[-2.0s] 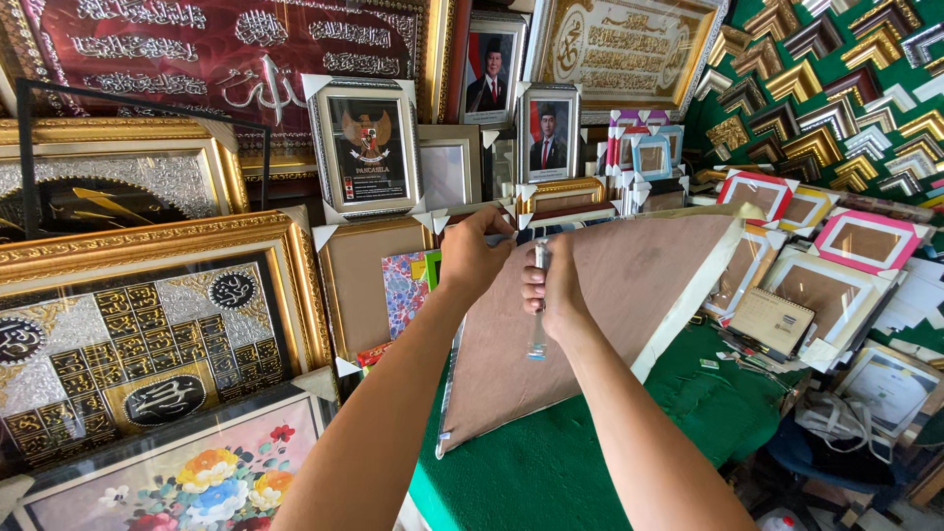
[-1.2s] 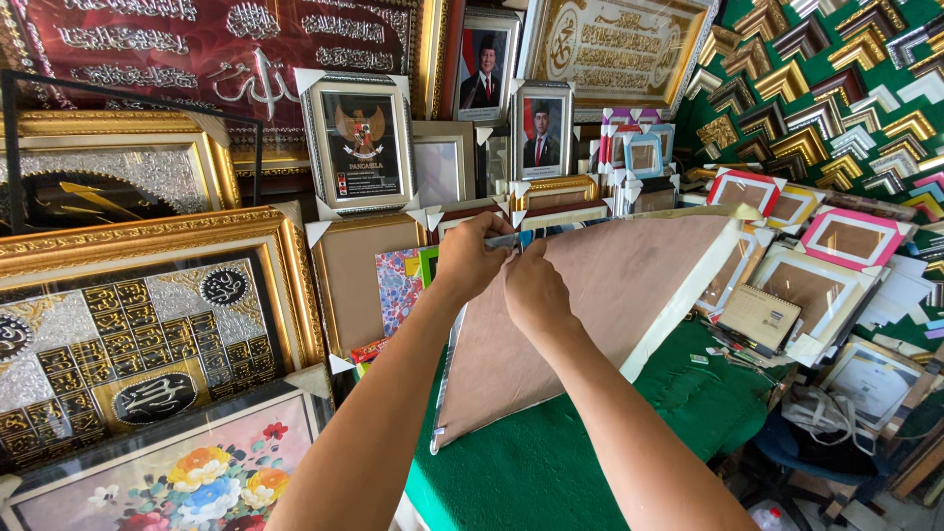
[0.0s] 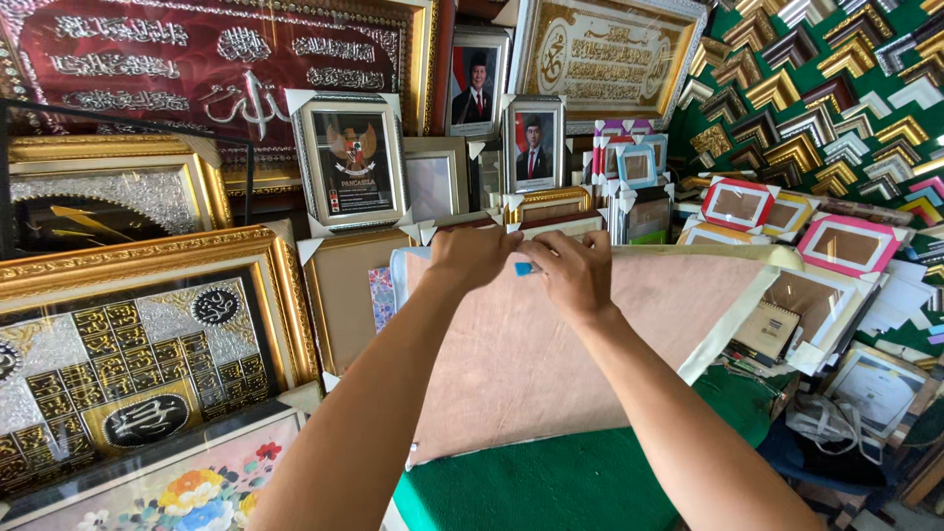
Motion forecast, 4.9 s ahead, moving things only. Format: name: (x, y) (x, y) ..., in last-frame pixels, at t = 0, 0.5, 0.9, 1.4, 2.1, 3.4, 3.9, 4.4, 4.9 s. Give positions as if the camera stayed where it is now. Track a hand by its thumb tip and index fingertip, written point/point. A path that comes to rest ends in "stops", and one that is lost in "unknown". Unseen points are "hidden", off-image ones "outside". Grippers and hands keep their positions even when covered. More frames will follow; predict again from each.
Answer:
metal stapler with blue tips: (528, 268) (531, 272) (538, 311) (529, 286) (521, 255) (577, 251) (566, 260) (570, 305) (569, 302)
left hand: (519, 230)/(502, 244) (510, 237)/(509, 245) (502, 239)/(503, 240) (500, 240)/(505, 240) (500, 241)/(507, 241) (553, 240)/(545, 240) (552, 224)/(533, 241) (542, 236)/(526, 247) (538, 236)/(527, 246)
right hand: (535, 250)/(524, 249) (525, 253)/(519, 254) (534, 259)/(532, 268) (529, 244)/(526, 254) (515, 258)/(525, 255) (575, 252)/(572, 236) (574, 252)/(567, 248) (559, 271)/(565, 268) (568, 241)/(570, 265)

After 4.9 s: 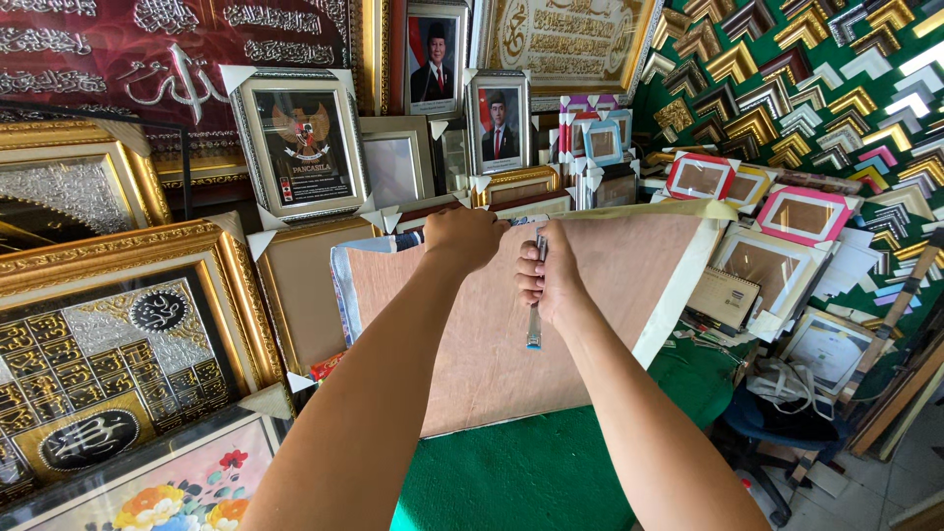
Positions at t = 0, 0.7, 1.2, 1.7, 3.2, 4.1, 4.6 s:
wave print on plywood board: (524, 317) (519, 317) (515, 320) (526, 340) outside outside outside
metal stapler with blue tips: (537, 292) (520, 239) (516, 230) (547, 322) outside outside outside
left hand: (502, 222)/(492, 233) (499, 220)/(492, 232) (496, 228)/(496, 236) (513, 252)/(506, 258) outside outside outside
right hand: (534, 227)/(536, 253) (511, 240)/(520, 235) (508, 241)/(526, 242) (548, 264)/(545, 275) outside outside outside

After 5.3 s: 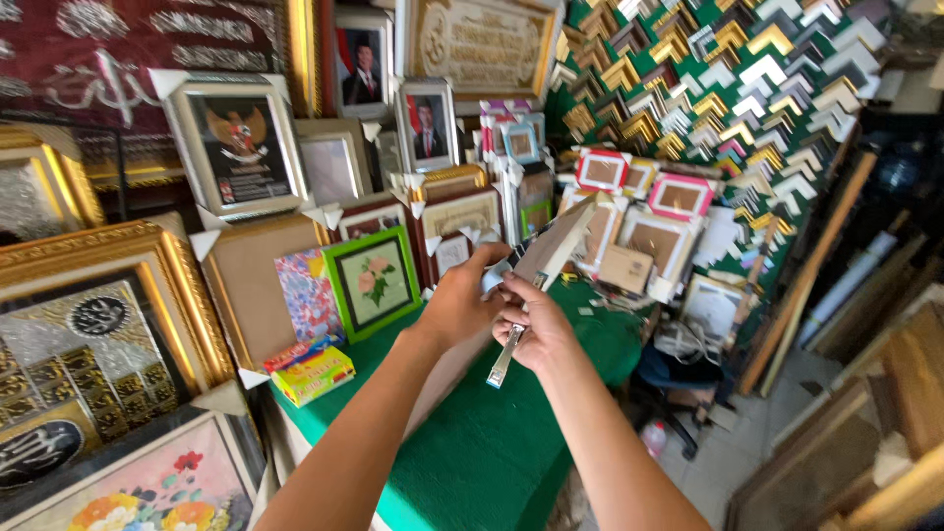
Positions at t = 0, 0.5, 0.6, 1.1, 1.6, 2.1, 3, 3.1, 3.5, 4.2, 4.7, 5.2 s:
wave print on plywood board: (494, 302) (451, 312) (450, 302) (457, 280) (462, 283) (460, 282) (464, 282) (466, 281) (465, 280) (457, 284) (463, 283) (441, 297)
metal stapler with blue tips: (512, 342) (450, 296) (442, 295) (422, 279) (409, 274) (413, 268) (422, 268) (420, 274) (408, 240) (410, 234) (443, 290) (508, 303)
left hand: (503, 300)/(510, 251) (424, 248)/(441, 230) (418, 245)/(436, 225) (394, 233)/(409, 232) (381, 235)/(383, 233) (377, 220)/(373, 216) (378, 226)/(377, 216) (380, 227)/(379, 216) (382, 226)/(381, 216) (387, 231)/(391, 217) (406, 223)/(396, 213) (314, 212)/(314, 205)
right hand: (502, 276)/(504, 282) (436, 239)/(440, 249) (428, 237)/(434, 247) (407, 233)/(419, 239) (388, 217)/(403, 235) (389, 218)/(406, 224) (414, 209)/(411, 233) (409, 218)/(416, 236) (396, 231)/(400, 229) (395, 238)/(412, 234) (432, 250)/(432, 242) (497, 258)/(498, 252)

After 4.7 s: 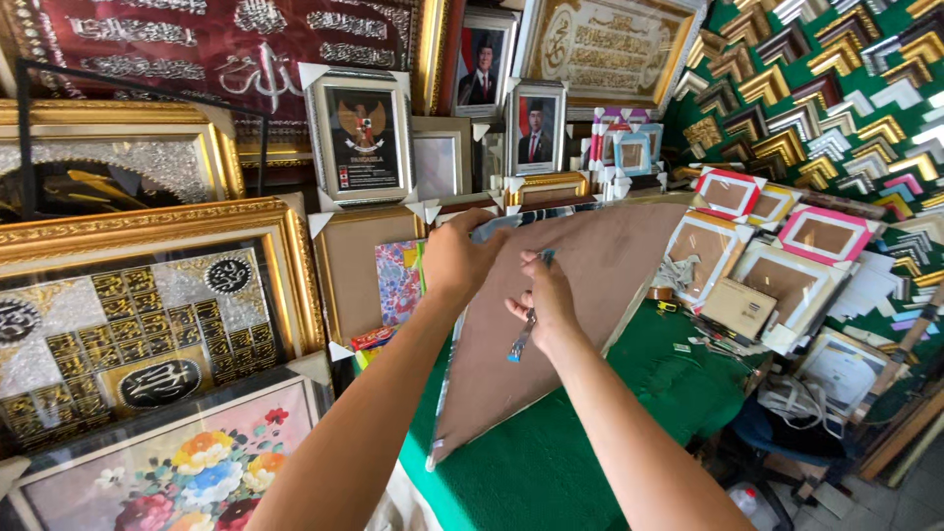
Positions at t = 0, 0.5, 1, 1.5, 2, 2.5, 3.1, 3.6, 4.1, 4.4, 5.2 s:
wave print on plywood board: (553, 307) (525, 315) (515, 320) (521, 327) (519, 314) (519, 320) (515, 317) (520, 312) (515, 316) stops
metal stapler with blue tips: (529, 310) (598, 333) (655, 329) (653, 314) (648, 308) (640, 300) (648, 307) (653, 320) (665, 319) (669, 282) (655, 289)
left hand: (502, 235)/(492, 222) (412, 212)/(413, 204) (365, 218)/(360, 202) (619, 268)/(615, 235) (648, 243)/(633, 245) (652, 246)/(636, 260) (655, 240)/(640, 256) (653, 249)/(635, 255) (650, 254)/(637, 253) (651, 259)/(638, 257) (642, 254)/(636, 259)
right hand: (524, 266)/(524, 256) (593, 284)/(594, 276) (651, 280)/(658, 281) (657, 258)/(657, 263) (658, 255)/(658, 258) (665, 249)/(660, 259) (664, 250)/(666, 268) (672, 273)/(668, 278) (685, 263)/(678, 282) (663, 265)/(667, 263) (648, 265)/(658, 272)

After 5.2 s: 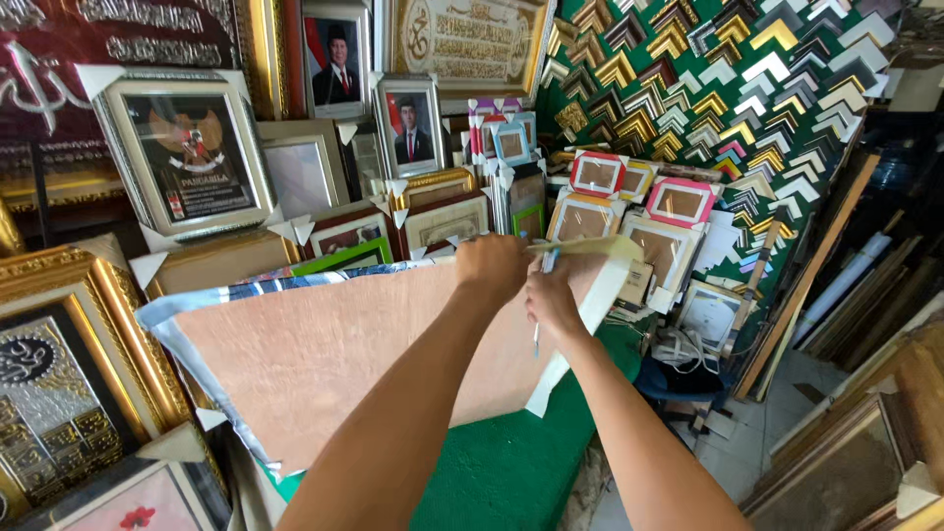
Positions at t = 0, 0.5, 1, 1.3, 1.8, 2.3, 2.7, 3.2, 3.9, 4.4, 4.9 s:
wave print on plywood board: (398, 351) (398, 351) (402, 352) (398, 350) (395, 348) (403, 349) (399, 349) (400, 351) (394, 369) (412, 366) (406, 358)
metal stapler with blue tips: (543, 292) (554, 318) (505, 319) (502, 314) (517, 330) (524, 267) (520, 281) (593, 336) (598, 301) (618, 301) (625, 306)
left hand: (525, 256)/(520, 260) (531, 262)/(525, 259) (502, 248)/(491, 264) (503, 253)/(496, 261) (506, 253)/(494, 255) (505, 256)/(494, 254) (503, 258)/(491, 268) (489, 268)/(512, 250) (583, 260)/(580, 248) (618, 253)/(591, 254) (601, 246)/(584, 251)
right hand: (531, 268)/(543, 273) (565, 262)/(557, 284) (506, 247)/(501, 262) (504, 252)/(506, 268) (527, 275)/(521, 291) (514, 269)/(522, 266) (511, 279)/(523, 270) (613, 285)/(614, 282) (609, 245)/(604, 259) (621, 248)/(618, 262) (626, 254)/(624, 272)

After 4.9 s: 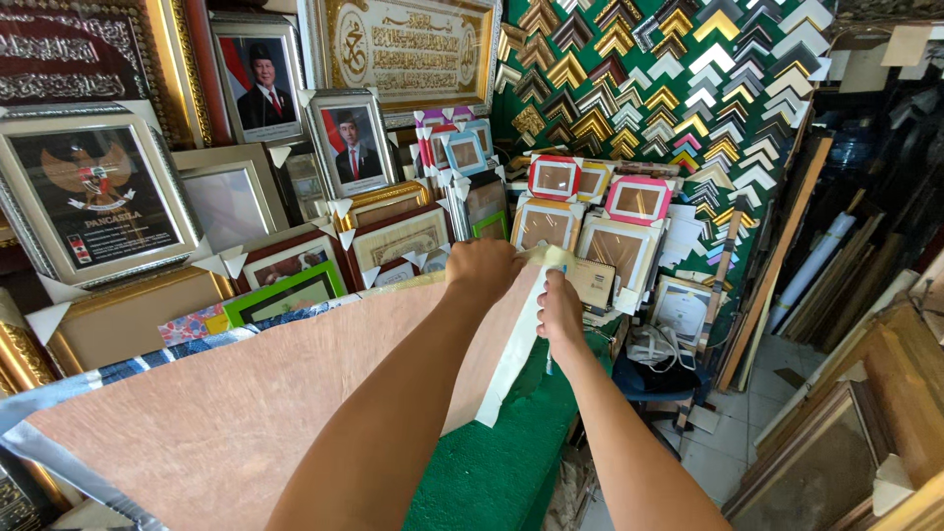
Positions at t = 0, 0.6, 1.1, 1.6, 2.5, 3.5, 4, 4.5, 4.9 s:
wave print on plywood board: (310, 406) (302, 411) (300, 405) (303, 405) (310, 469) outside outside outside outside
metal stapler with blue tips: (553, 324) (532, 281) (555, 328) (551, 301) (559, 393) outside outside outside outside
left hand: (520, 263)/(506, 268) (513, 265)/(503, 269) (523, 273)/(515, 276) (522, 274)/(512, 277) (540, 346)/(544, 349) (473, 492)/(468, 463) outside outside outside
right hand: (549, 268)/(549, 287) (517, 272)/(531, 279) (568, 269)/(554, 287) (547, 289)/(555, 286) (571, 337)/(573, 340) outside outside outside outside

